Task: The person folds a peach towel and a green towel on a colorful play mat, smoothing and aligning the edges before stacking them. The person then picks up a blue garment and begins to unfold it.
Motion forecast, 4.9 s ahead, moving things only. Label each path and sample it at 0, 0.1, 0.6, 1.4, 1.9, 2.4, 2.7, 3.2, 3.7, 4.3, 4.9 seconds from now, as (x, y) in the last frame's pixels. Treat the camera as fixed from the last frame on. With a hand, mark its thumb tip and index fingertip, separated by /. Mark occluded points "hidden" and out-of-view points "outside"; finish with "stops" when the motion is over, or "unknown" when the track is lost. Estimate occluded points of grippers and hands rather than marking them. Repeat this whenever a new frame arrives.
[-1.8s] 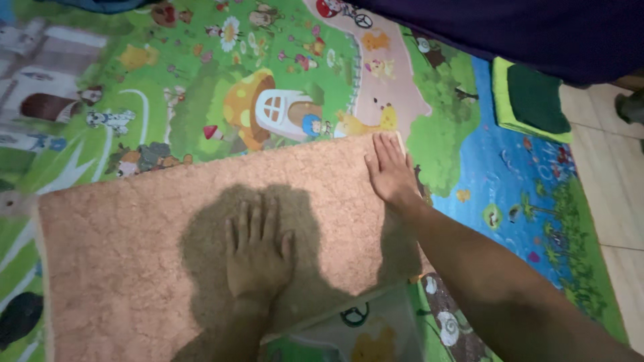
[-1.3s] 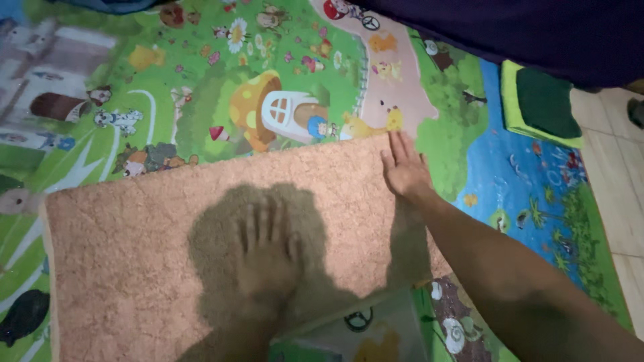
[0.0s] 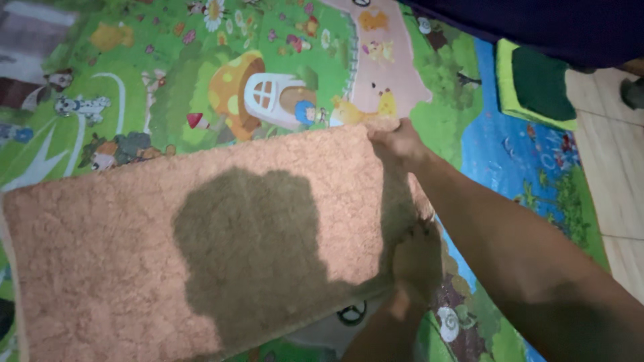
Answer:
peach towel with patterned band: (221, 246) (219, 244) (199, 264) (165, 290) (159, 287) (159, 294) (158, 292) (144, 293) (153, 286) (151, 290) (166, 269)
left hand: (437, 250)/(429, 219) (440, 242)/(413, 214) (365, 254)/(359, 240) (233, 326)/(211, 312) (218, 338)/(208, 347) (219, 350)/(203, 332) (226, 351)/(198, 331) (247, 357)/(230, 336) (211, 356)/(204, 328) (185, 246)/(190, 237) (193, 172)/(186, 171)
right hand: (369, 132)/(382, 125) (372, 120)/(374, 122) (309, 139)/(319, 112) (216, 145)/(216, 133) (174, 165)/(175, 157) (188, 186)/(180, 161) (187, 177)/(184, 153) (192, 216)/(179, 195) (197, 187)/(199, 160) (190, 159)/(205, 152) (186, 155)/(200, 149)

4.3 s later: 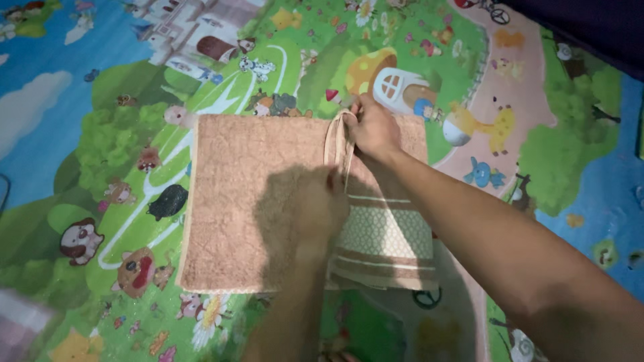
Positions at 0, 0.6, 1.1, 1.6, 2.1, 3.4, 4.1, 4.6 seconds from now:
peach towel with patterned band: (309, 201) (313, 197) (304, 199) (305, 205) (304, 207) (284, 208) (277, 213) (268, 211)
left hand: (337, 178)/(337, 175) (340, 132)/(334, 131) (358, 217)/(325, 182) (332, 258)/(326, 248) (304, 262)/(296, 244) (228, 265)/(225, 266) (198, 274)/(194, 275) (171, 287)/(171, 287)
right hand: (348, 118)/(359, 116) (346, 114)/(355, 113) (340, 124)/(339, 112) (324, 123)/(323, 110) (311, 123)/(312, 119) (236, 119)/(235, 114) (198, 125)/(200, 120) (174, 130)/(179, 124)

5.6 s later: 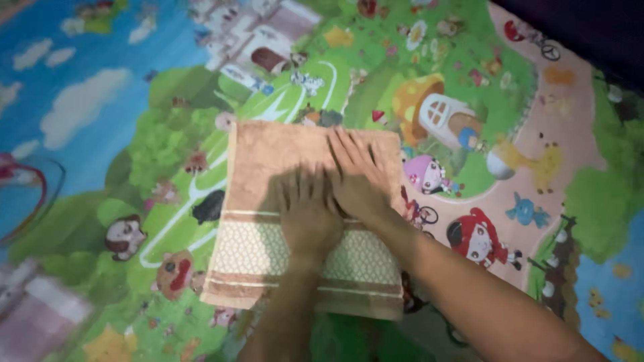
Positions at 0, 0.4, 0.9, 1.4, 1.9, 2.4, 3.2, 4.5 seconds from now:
peach towel with patterned band: (310, 214) (310, 214) (312, 222) (335, 211) (361, 212) (359, 205) stops
left hand: (328, 194)/(317, 169) (308, 194)/(292, 168) (276, 214)/(234, 219) (292, 219)/(255, 219) (312, 214)/(279, 207) (366, 201)/(358, 193) (364, 239)/(353, 204) (353, 228)/(343, 198)
right hand: (329, 172)/(332, 139) (363, 175)/(372, 144) (382, 196)/(389, 192) (410, 177)/(424, 171) (428, 189)/(450, 184) (394, 187)/(407, 155) (392, 225)/(398, 186) (382, 219)/(388, 186)

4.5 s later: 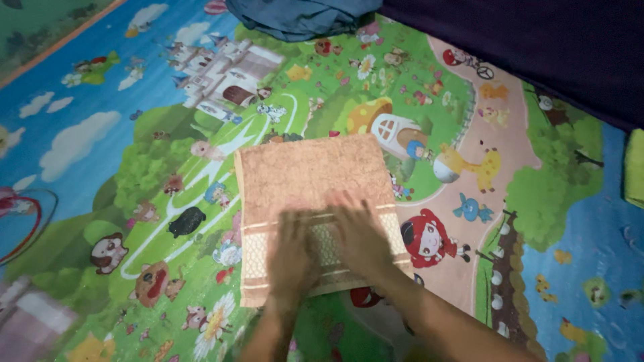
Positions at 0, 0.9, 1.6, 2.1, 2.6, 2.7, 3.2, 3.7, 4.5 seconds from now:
left hand: (308, 234)/(298, 208) (293, 223)/(277, 194) (284, 175)/(266, 152) (276, 174)/(250, 148) (288, 219)/(274, 195) (283, 224)/(267, 198) (315, 246)/(285, 223) (313, 241)/(292, 218) (311, 241)/(295, 213)
right hand: (334, 223)/(336, 193) (343, 210)/(344, 179) (330, 174)/(336, 147) (333, 163)/(343, 139) (337, 200)/(337, 173) (337, 199)/(338, 173) (305, 206)/(304, 179) (307, 199)/(310, 170) (316, 198)/(313, 170)

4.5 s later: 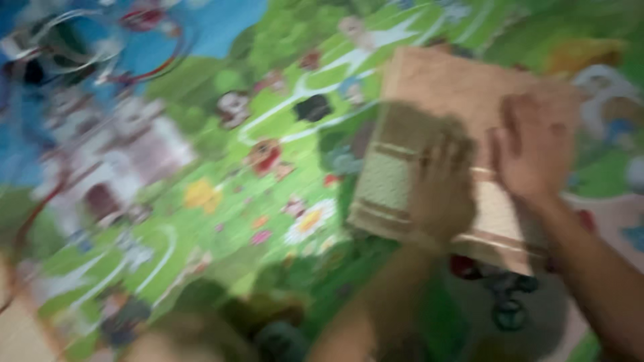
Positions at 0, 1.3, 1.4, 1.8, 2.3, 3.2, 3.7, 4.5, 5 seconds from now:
peach towel with patterned band: (468, 156) (489, 167) (481, 168) (522, 173) (524, 184) (539, 178) (528, 183) outside outside
left hand: (469, 181)/(468, 141) (461, 125)/(438, 83) (440, 147)/(405, 106) (490, 155)/(466, 154) (474, 169)/(479, 179) (482, 160)/(483, 170) (506, 120)/(467, 132) outside outside
right hand: (498, 135)/(515, 98) (595, 185)/outside (580, 194)/(602, 198) (641, 204)/(643, 213) (625, 251)/(623, 245) (641, 264)/outside outside outside outside

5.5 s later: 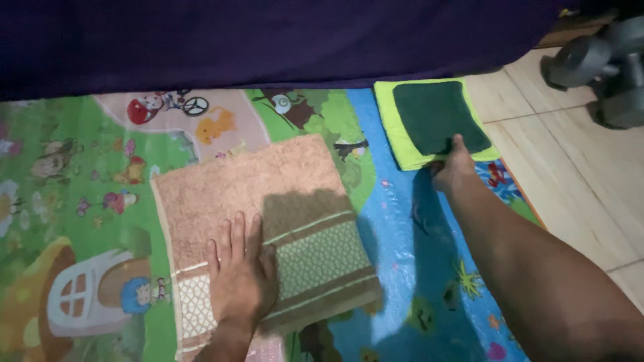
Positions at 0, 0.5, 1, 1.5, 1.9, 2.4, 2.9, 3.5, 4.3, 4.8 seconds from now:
stack of folded lime and dark green towels: (435, 121) (439, 114) (378, 139) (310, 167) (276, 218) (256, 242) (255, 239) (144, 276) outside outside
left hand: (269, 253)/(254, 216) (271, 252)/(255, 216) (298, 156)/(323, 168) (258, 202)/(240, 166) (235, 247)/(223, 223) (216, 265)/(196, 237) (223, 265)/(197, 234) (102, 309)/(82, 276) outside (178, 232)/(172, 226)
right hand: (457, 135)/(447, 143) (449, 120)/(438, 119) (391, 140)/(375, 140) (315, 219)/(334, 185) (353, 200)/(314, 212) (308, 233)/(303, 232) (293, 232)/(300, 196) (201, 265)/(218, 212) (160, 282)/(158, 250) (302, 181)/(309, 173)

